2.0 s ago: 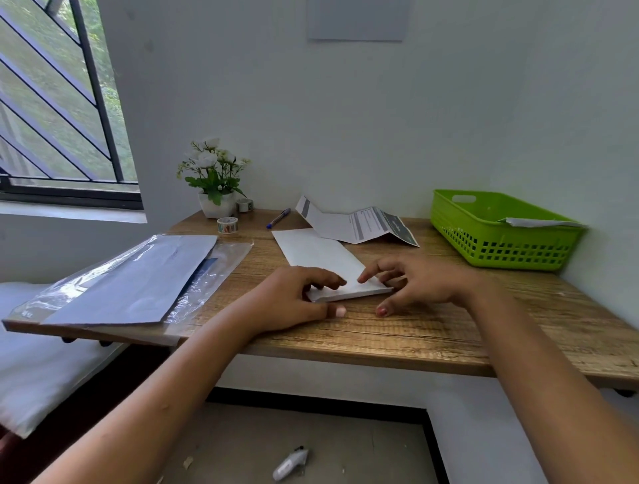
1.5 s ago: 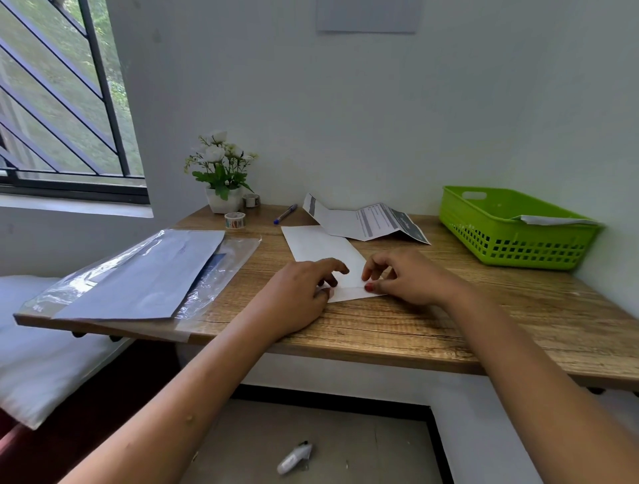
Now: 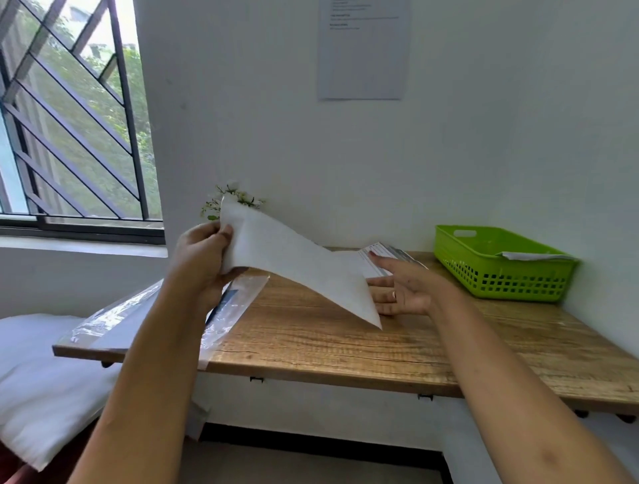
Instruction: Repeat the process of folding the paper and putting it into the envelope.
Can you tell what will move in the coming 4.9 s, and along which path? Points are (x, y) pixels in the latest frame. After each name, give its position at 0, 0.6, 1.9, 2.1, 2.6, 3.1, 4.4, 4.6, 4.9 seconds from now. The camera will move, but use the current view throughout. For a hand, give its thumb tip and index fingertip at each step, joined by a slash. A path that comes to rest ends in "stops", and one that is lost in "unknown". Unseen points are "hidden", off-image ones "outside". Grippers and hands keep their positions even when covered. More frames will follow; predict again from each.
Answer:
white envelope: (298, 257) (351, 298) (350, 305) (346, 302) (351, 303) stops
roll of stamp stickers: (246, 259) (246, 259) (246, 259) (246, 259) (246, 259) (242, 258) (352, 263) (353, 269) (353, 272)
left hand: (231, 228)/(241, 223) (275, 301)/(272, 277) (352, 311)/(344, 291) (350, 313)/(343, 293) (236, 256)/(245, 253) (216, 269)/(227, 255) (347, 263)/(353, 259) (347, 266)/(356, 263) (345, 270)/(353, 266)
right hand: (362, 256)/(365, 268) (412, 296)/(416, 268) (358, 303)/(364, 288) (349, 304)/(351, 289) (287, 284)/(276, 276) (254, 268)/(242, 253) (347, 276)/(349, 253) (355, 260)/(351, 255) (361, 258)/(355, 261)

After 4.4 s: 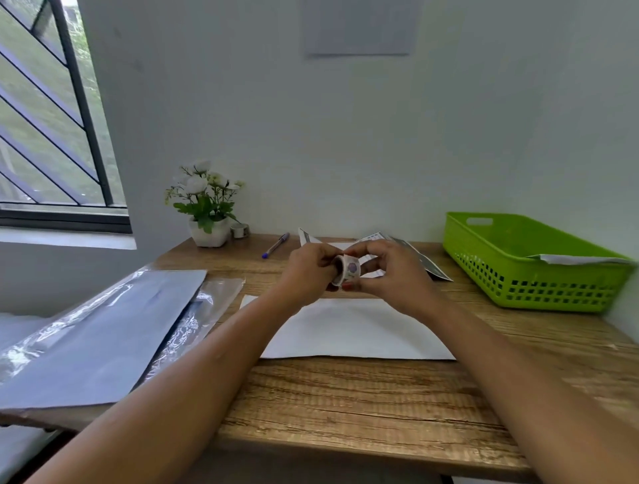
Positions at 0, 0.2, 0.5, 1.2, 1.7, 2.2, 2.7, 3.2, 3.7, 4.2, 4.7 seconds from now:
roll of stamp stickers: (345, 269) (347, 277) (348, 282) (342, 284) (330, 279) (347, 282) (307, 259) (232, 260) stops
small stamp sticker: (352, 267) (354, 273) (355, 276) (352, 272) (357, 266) (356, 249) (358, 245) (329, 260) (358, 243) (390, 252) (408, 289)
left hand: (340, 266)/(347, 260) (340, 270)/(351, 265) (338, 275)/(347, 269) (335, 279)/(332, 277) (319, 274)/(323, 274) (337, 270)/(348, 274) (300, 260)/(301, 254) (224, 261)/(223, 256) (357, 243)/(353, 251) (385, 253)/(386, 263) (409, 296)/(403, 292)
right hand: (339, 287)/(341, 255) (349, 266)/(344, 259) (357, 263)/(350, 266) (360, 260)/(352, 263) (367, 254)/(361, 249) (356, 265)/(352, 248) (360, 260)/(356, 240) (337, 279)/(331, 253) (382, 257)/(377, 224) (410, 245)/(403, 236) (410, 274)/(407, 271)

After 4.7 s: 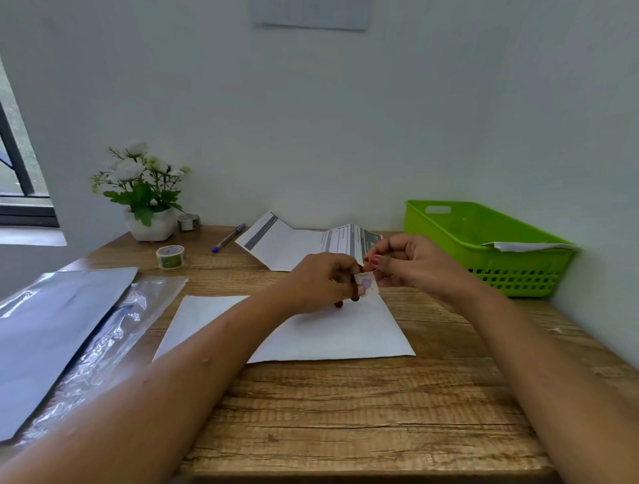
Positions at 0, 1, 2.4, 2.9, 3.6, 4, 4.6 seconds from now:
small stamp sticker: (365, 282) (369, 290) (370, 297) (368, 300) (367, 302) (367, 301) hidden
left hand: (366, 289)/(361, 285) (363, 309)/(360, 292) (366, 301)/(365, 280) (370, 301)/(366, 285) (366, 299)/(367, 289) (362, 305)/(361, 294) (367, 320)/(353, 294)
right hand: (366, 266)/(363, 263) (372, 281)/(370, 280) (374, 290)/(378, 275) (372, 295)/(378, 277) (363, 299)/(377, 278) (366, 302)/(382, 278) (358, 306)/(383, 269)

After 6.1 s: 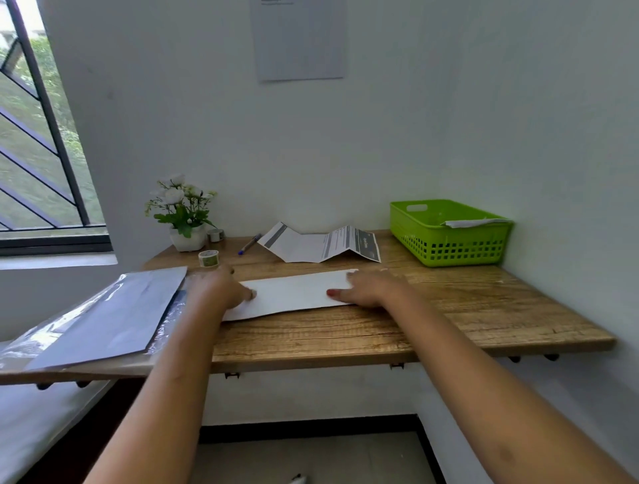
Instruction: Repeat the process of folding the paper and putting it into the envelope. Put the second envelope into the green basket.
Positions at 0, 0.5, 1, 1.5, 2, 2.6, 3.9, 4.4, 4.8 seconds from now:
white envelope: (292, 292) (286, 294) (304, 209) (404, 163) (470, 206) (470, 213) (441, 216) (460, 218) (460, 218)
small stamp sticker: hidden hidden (345, 169) (402, 111) hidden hidden hidden hidden hidden
left hand: (251, 294)/(225, 273) (232, 285)/(241, 273) (273, 235)/(261, 209) (363, 210)/(367, 196) (439, 216)/(437, 214) (452, 212)/(441, 209) (426, 219)/(422, 206) (298, 251)/(303, 244) (226, 253)/(233, 248)
right hand: (327, 292)/(349, 270) (330, 292)/(357, 289) (304, 239)/(328, 224) (420, 202)/(413, 176) (486, 211)/(488, 206) (457, 204)/(472, 215) (441, 210)/(441, 199) (316, 264)/(313, 247) (225, 275)/(223, 257)

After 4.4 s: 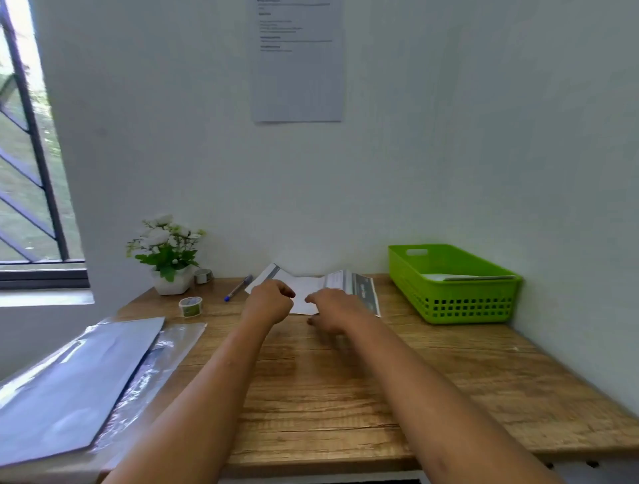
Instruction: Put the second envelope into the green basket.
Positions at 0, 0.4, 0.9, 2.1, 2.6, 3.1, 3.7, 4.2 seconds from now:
white envelope: (75, 382) (75, 382) (87, 377) (212, 340) (277, 327) (265, 320) (263, 325) (268, 311)
left hand: (289, 303)/(295, 294) (206, 306)/(215, 299) (69, 371)/(80, 358) (284, 370)/(275, 306) (256, 365)/(251, 334) (258, 358)/(280, 349) (293, 366)/(285, 334) (306, 341)/(292, 324)
right hand: (308, 319)/(306, 298) (204, 333)/(203, 308) (15, 458)/(52, 399) (280, 334)/(294, 297) (330, 296)/(319, 265) (273, 310)/(268, 286) (294, 363)/(280, 332) (346, 311)/(329, 295)

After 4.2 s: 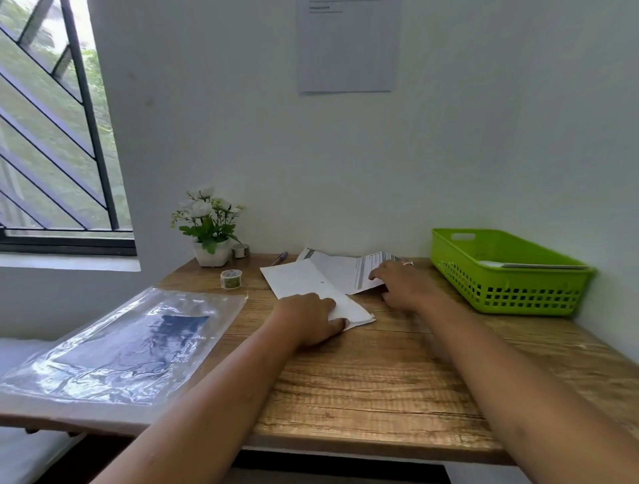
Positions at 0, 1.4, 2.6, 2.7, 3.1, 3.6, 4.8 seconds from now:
white envelope: (313, 287) (299, 300) stops
creased printed paper sheet: (354, 271) (378, 267) (359, 278) (359, 278) (358, 275) (360, 288) (370, 304)
left hand: (348, 320)/(332, 303) (305, 196)/(308, 220) (305, 278)/(305, 267) (307, 278)/(306, 268) (318, 269)/(316, 248) (319, 278)/(321, 269) (335, 308)/(339, 304)
right hand: (387, 294)/(370, 276) (419, 238)/(414, 222) (405, 262)/(404, 242) (406, 265)/(402, 244) (395, 274)/(412, 228) (402, 273)/(404, 267) (385, 313)/(389, 297)

